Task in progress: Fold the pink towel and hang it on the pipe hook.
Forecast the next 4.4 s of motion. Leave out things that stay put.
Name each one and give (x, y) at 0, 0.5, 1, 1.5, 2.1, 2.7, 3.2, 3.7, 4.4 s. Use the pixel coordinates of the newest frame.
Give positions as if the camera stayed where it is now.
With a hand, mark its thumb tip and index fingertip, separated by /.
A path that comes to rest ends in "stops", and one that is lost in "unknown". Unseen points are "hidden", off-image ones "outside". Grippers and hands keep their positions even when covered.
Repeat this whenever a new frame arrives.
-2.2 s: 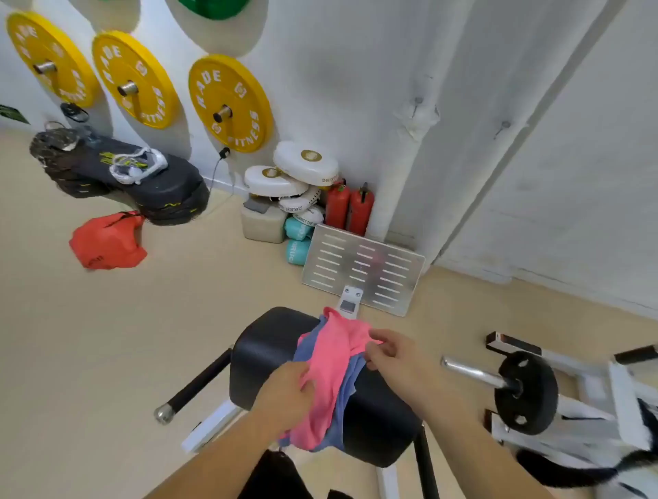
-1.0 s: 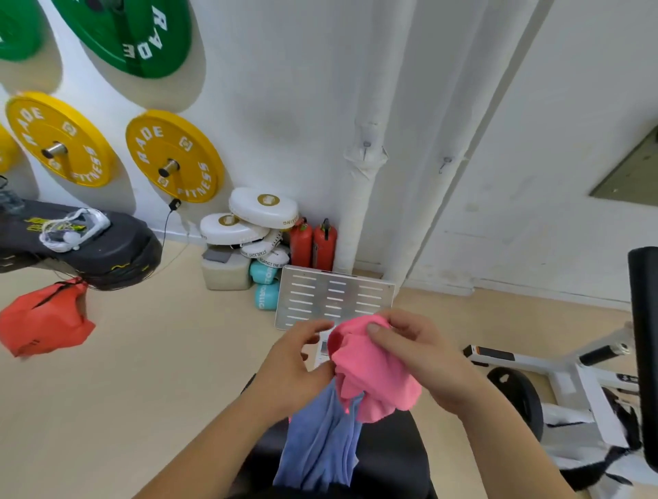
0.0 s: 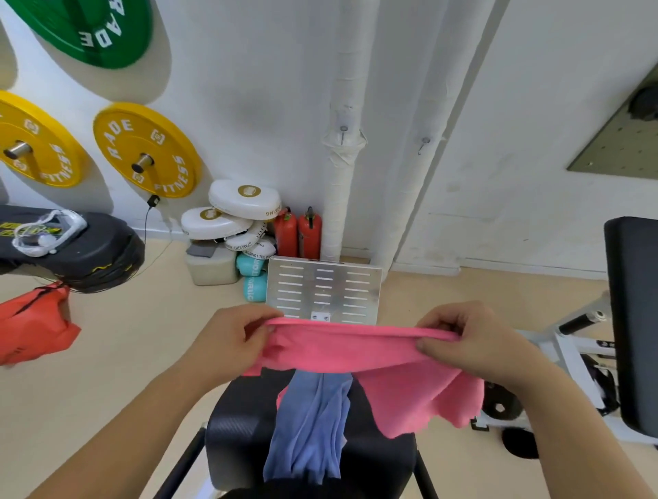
pink towel: (375, 358) (315, 313) (295, 408) (304, 413) (319, 394) (323, 374) (307, 388) (304, 394) (315, 370)
left hand: (262, 330)/(283, 325) (192, 302)/(197, 274) (178, 432)/(182, 426) (199, 438)/(184, 434) (286, 370)/(276, 330) (327, 338)/(332, 325) (310, 332)/(318, 315) (303, 334)/(306, 309) (284, 365)/(302, 335)
right hand: (423, 347)/(416, 347) (401, 304)/(407, 307) (344, 469)/(356, 483) (387, 421)/(400, 434) (356, 351)/(366, 368) (327, 329)/(310, 325) (334, 350)/(324, 320) (315, 334)/(311, 320) (332, 314)/(326, 315)

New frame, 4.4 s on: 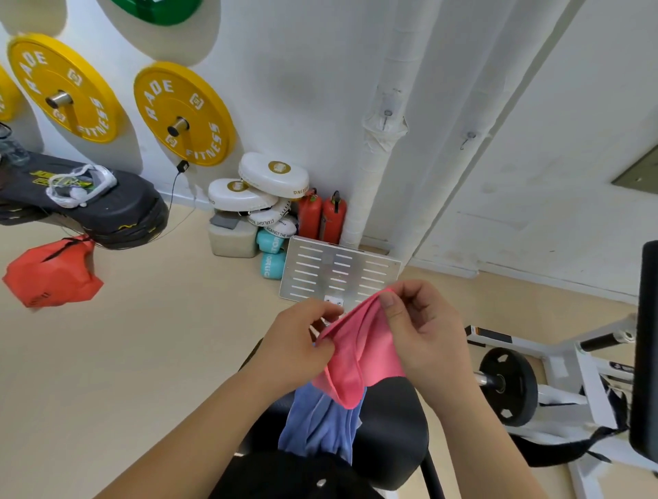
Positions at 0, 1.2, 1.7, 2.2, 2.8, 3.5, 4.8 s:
pink towel: (360, 350) (333, 380) (327, 397) (336, 428) (337, 403) (335, 402) (363, 409)
left hand: (324, 341)/(345, 314) (253, 394)/(269, 385) (251, 415)/(261, 414) (254, 428)/(261, 440) (287, 358)/(286, 363) (291, 366)/(280, 367) (340, 402)/(327, 394)
right hand: (385, 298)/(383, 297) (395, 416)/(396, 418) (399, 441)/(396, 442) (406, 451)/(404, 454) (400, 397)/(400, 398) (385, 401)/(386, 405) (383, 401)/(379, 397)

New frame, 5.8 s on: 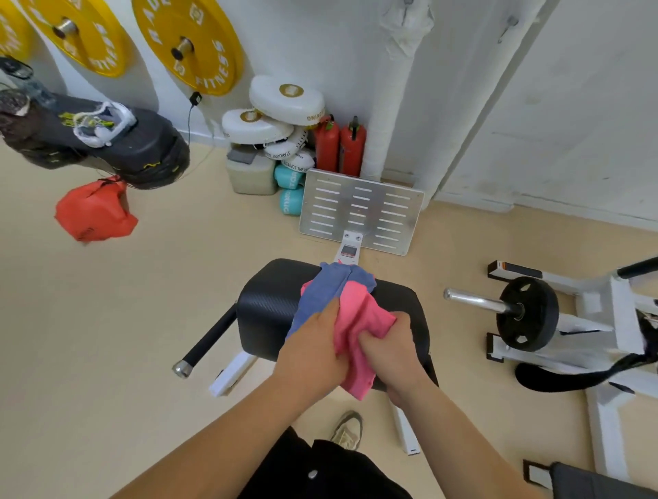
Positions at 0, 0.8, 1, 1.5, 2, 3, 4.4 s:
pink towel: (359, 331) (120, 286) (101, 256) (120, 148) (143, 41) outside hidden
left hand: (349, 333)/(358, 315) (56, 299)/(66, 264) (16, 280)/(60, 254) (56, 126)/(76, 141) outside/(113, 18) outside unknown
right hand: (358, 335)/(373, 322) (123, 265)/(138, 265) (108, 236)/(117, 235) (112, 135)/(144, 138) (122, 43)/(158, 43) outside unknown

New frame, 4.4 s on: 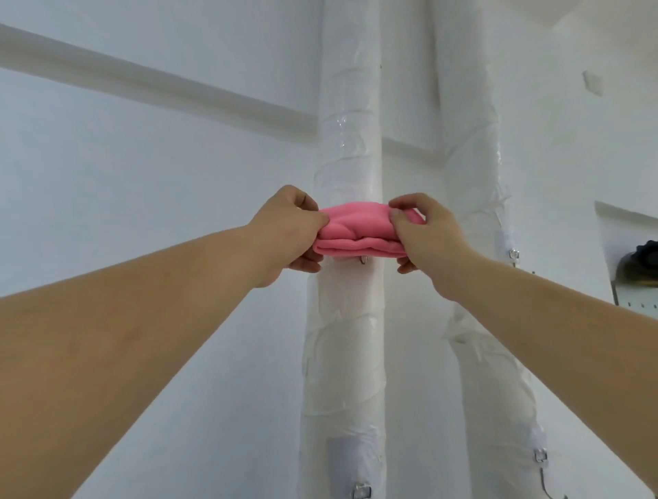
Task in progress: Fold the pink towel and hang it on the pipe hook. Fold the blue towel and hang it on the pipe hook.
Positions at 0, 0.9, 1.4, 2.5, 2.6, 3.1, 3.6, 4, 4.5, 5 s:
pink towel: (362, 228) (374, 269) (381, 275) (373, 286) (373, 286) hidden hidden hidden hidden hidden
left hand: (322, 218)/(319, 213) (360, 263)/(367, 247) (355, 253)/(386, 254) outside outside unknown
right hand: (398, 213)/(387, 204) (375, 251)/(369, 251) (379, 252)/(369, 263) outside outside unknown

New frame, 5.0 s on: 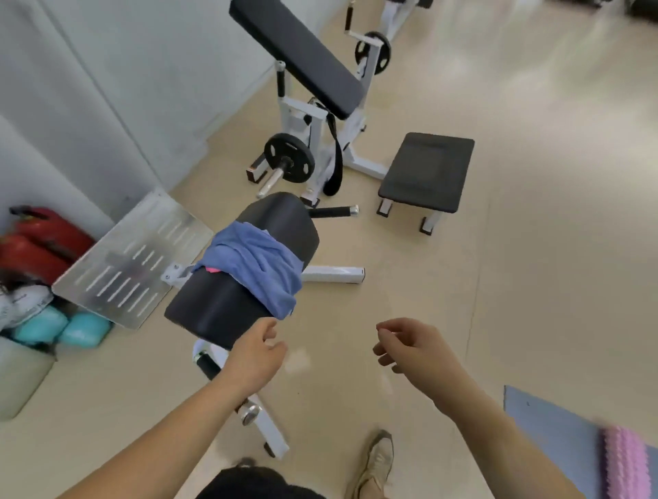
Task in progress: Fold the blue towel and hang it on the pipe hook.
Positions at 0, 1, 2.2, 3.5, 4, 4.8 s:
blue towel: (257, 262) (251, 270) (174, 189) (236, 280) (244, 270) (237, 220)
left hand: (285, 344)/(276, 320) (250, 249)/(249, 251) (38, 181)/(57, 182) (175, 325)/(174, 329) (194, 251)/(192, 258) (181, 130)/(172, 111)
right hand: (384, 334)/(375, 332) (279, 189)/(271, 191) (141, 67)/(167, 44) (267, 196)/(270, 196) (260, 194)/(264, 195) (205, 133)/(184, 119)

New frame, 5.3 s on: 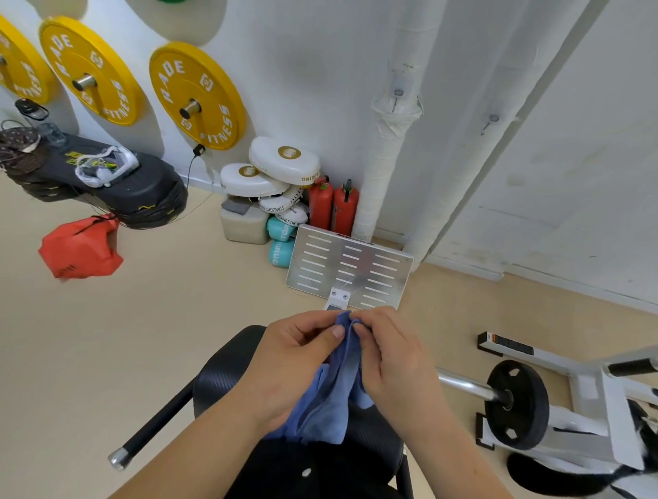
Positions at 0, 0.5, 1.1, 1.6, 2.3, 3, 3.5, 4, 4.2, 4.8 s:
blue towel: (334, 383) (339, 368) (343, 378) (362, 362) (362, 331) (316, 340) (266, 422) (280, 417) (288, 406) (295, 405)
left hand: (335, 330)/(350, 314) (340, 327)/(362, 318) (340, 336)/(365, 327) (322, 375)/(322, 379) (264, 292)/(270, 269) (234, 348)/(240, 343) (177, 450)/(185, 451) (216, 378)/(221, 382) (239, 351)/(241, 348) (250, 376)/(235, 379)
right hand: (360, 321)/(350, 320) (359, 331)/(350, 314) (359, 332)/(348, 314) (408, 300)/(411, 301) (464, 311)/(464, 310) (392, 380)/(388, 370) outside (354, 423)/(354, 427) (358, 394)/(357, 400) (346, 395)/(355, 397)

